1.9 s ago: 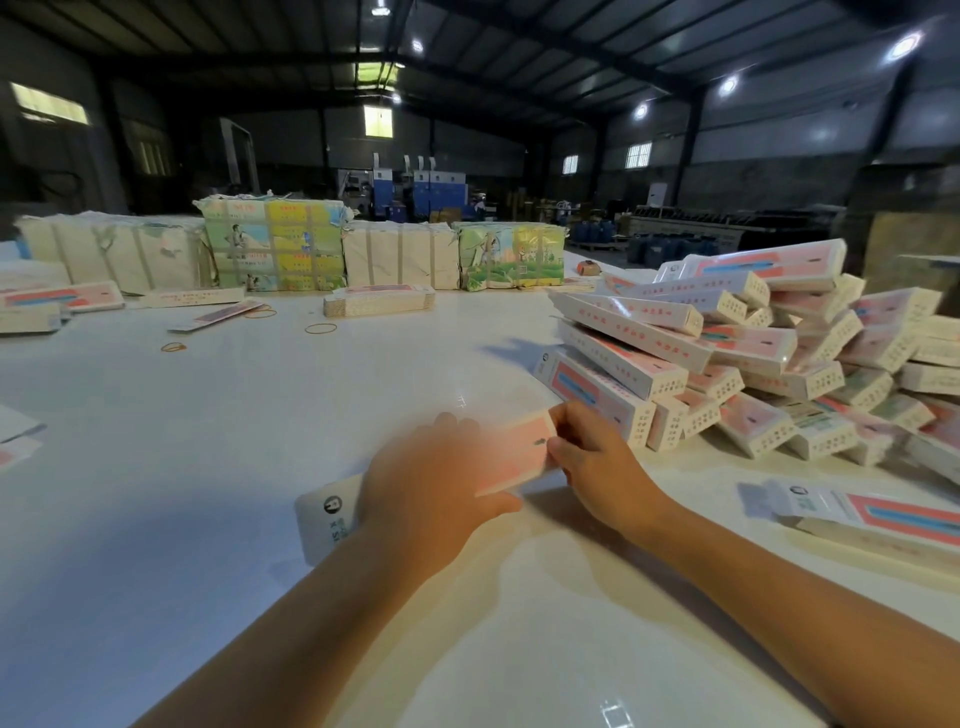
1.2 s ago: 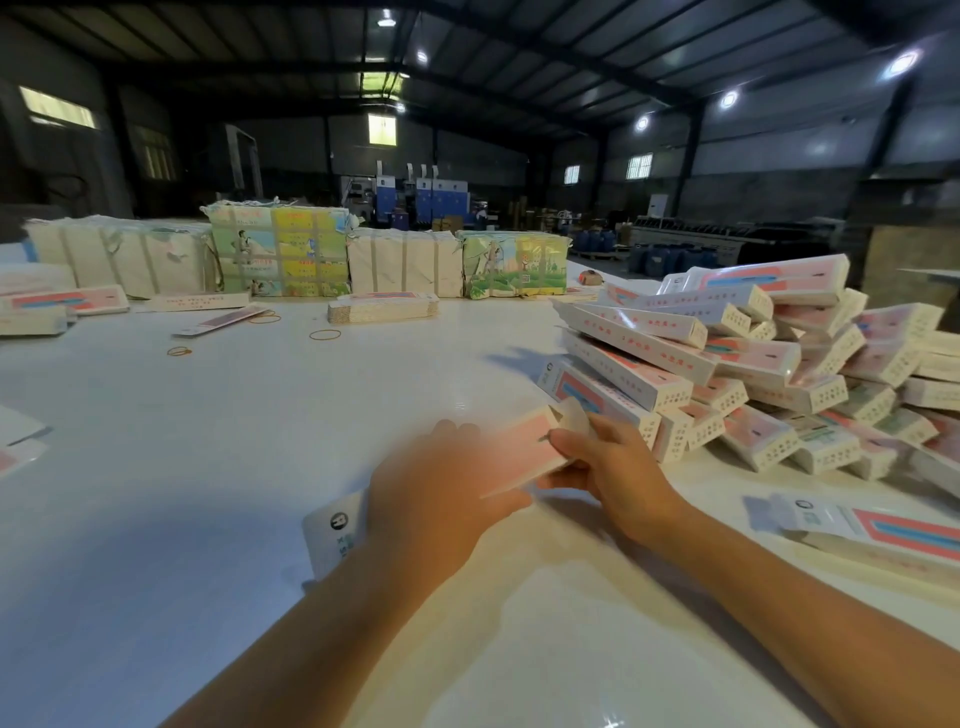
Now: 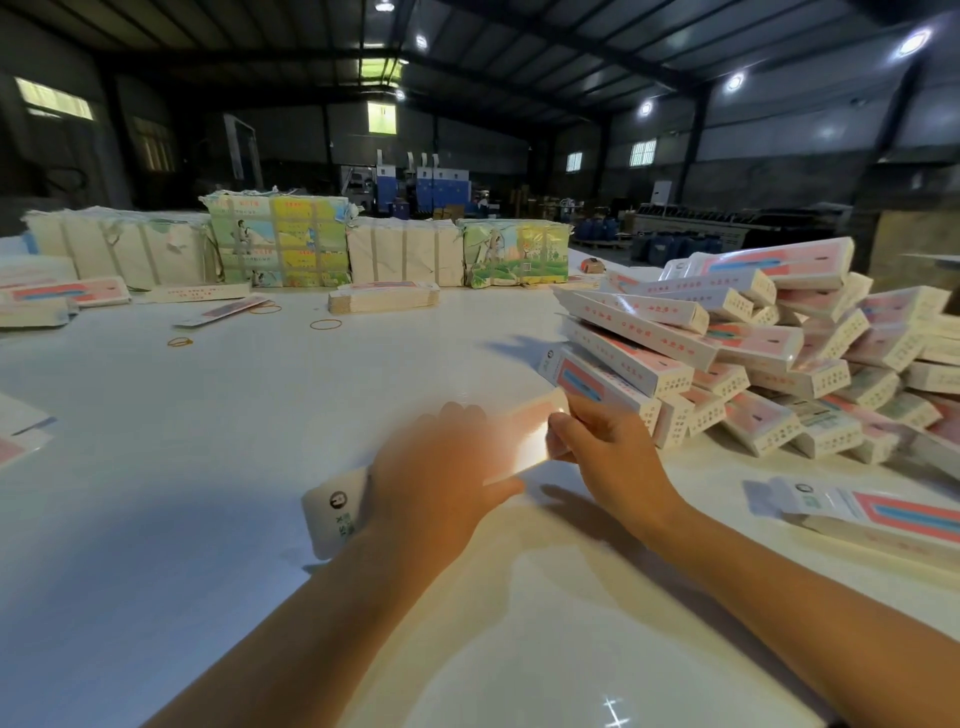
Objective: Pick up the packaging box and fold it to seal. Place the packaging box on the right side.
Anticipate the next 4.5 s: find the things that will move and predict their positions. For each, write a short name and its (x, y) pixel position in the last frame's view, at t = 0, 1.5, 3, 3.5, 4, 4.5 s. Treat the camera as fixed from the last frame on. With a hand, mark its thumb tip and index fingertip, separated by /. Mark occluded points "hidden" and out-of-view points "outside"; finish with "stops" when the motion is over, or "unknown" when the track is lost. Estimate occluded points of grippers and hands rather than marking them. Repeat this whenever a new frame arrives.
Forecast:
pink and white toothbrush box: (446, 464) (453, 467) (702, 271) (691, 270) stops
pink and white toothbrush box: (18, 443) (18, 443) (18, 443) (18, 443) outside outside
left hand: (529, 466)/(482, 402) (533, 453)/(473, 402) (545, 491)/(540, 472) (469, 456)/(480, 465) outside outside
right hand: (561, 411)/(550, 444) (557, 409)/(564, 427) (754, 268)/(755, 236) (505, 471)/(492, 483) unknown

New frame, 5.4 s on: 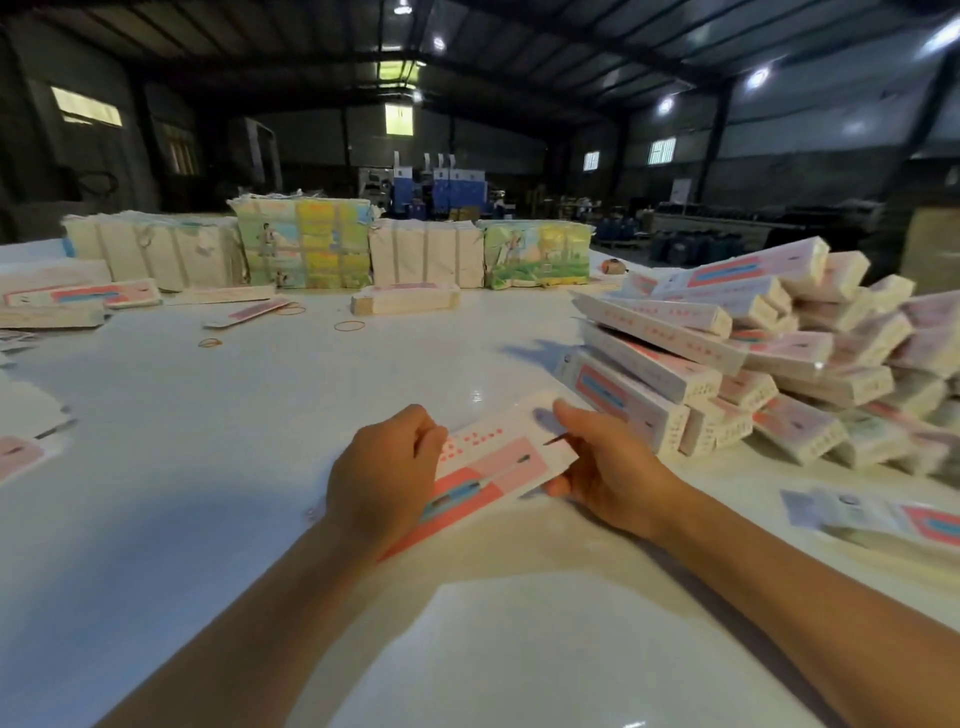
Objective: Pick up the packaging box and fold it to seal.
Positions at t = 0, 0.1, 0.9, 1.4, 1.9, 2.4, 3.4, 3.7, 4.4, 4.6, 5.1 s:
pink and white toothbrush box: (458, 480) (463, 477) (449, 447) (454, 467) (446, 471) (437, 444) (457, 470) (462, 469) (475, 476) (467, 483) (460, 476)
left hand: (436, 420)/(426, 446) (464, 417)/(444, 437) (524, 466)/(467, 377) (523, 484)/(469, 396) (506, 492)/(490, 437) (499, 446)/(447, 421) (526, 478)/(474, 432) (528, 471)/(476, 420) (549, 483)/(501, 437) (540, 480)/(495, 425) (529, 491)/(477, 428)
right hand: (541, 413)/(521, 431) (543, 421)/(517, 428) (546, 394)/(521, 397) (549, 420)/(526, 404) (535, 456)/(524, 443) (554, 401)/(567, 386) (555, 414)/(537, 399) (555, 412)/(535, 393) (569, 425)/(558, 437) (527, 429)/(513, 410) (561, 400)/(539, 391)

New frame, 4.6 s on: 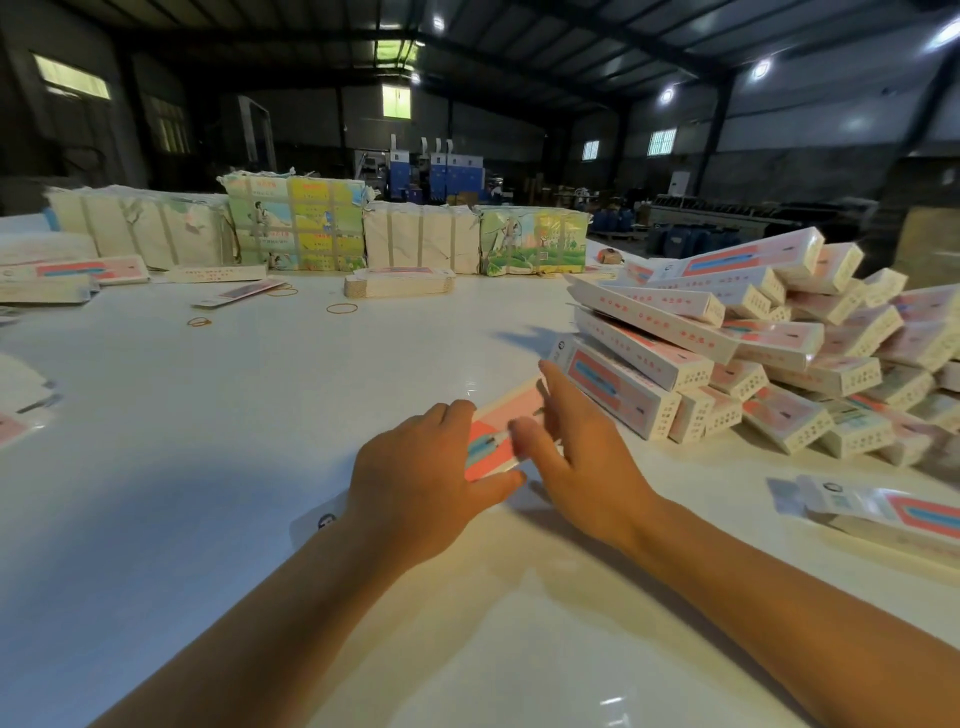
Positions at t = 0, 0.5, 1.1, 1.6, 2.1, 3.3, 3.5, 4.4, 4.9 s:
pink and white toothbrush box: (453, 458) (447, 451) (450, 452) (452, 449) (451, 451) (438, 452) (436, 455) (409, 439) (440, 446)
left hand: (528, 461)/(485, 407) (517, 472)/(467, 409) (520, 476)/(478, 395) (508, 489)/(468, 415) (526, 469)/(487, 386) (518, 435)/(461, 387) (521, 436)/(464, 380) (485, 427)/(436, 384) (518, 469)/(477, 397)
right hand: (516, 410)/(503, 392) (552, 383)/(530, 374) (564, 397)/(539, 366) (561, 381)/(531, 378) (559, 383)/(536, 367) (544, 388)/(548, 386) (545, 395)/(547, 397) (543, 410)/(529, 364) (507, 461)/(496, 389)

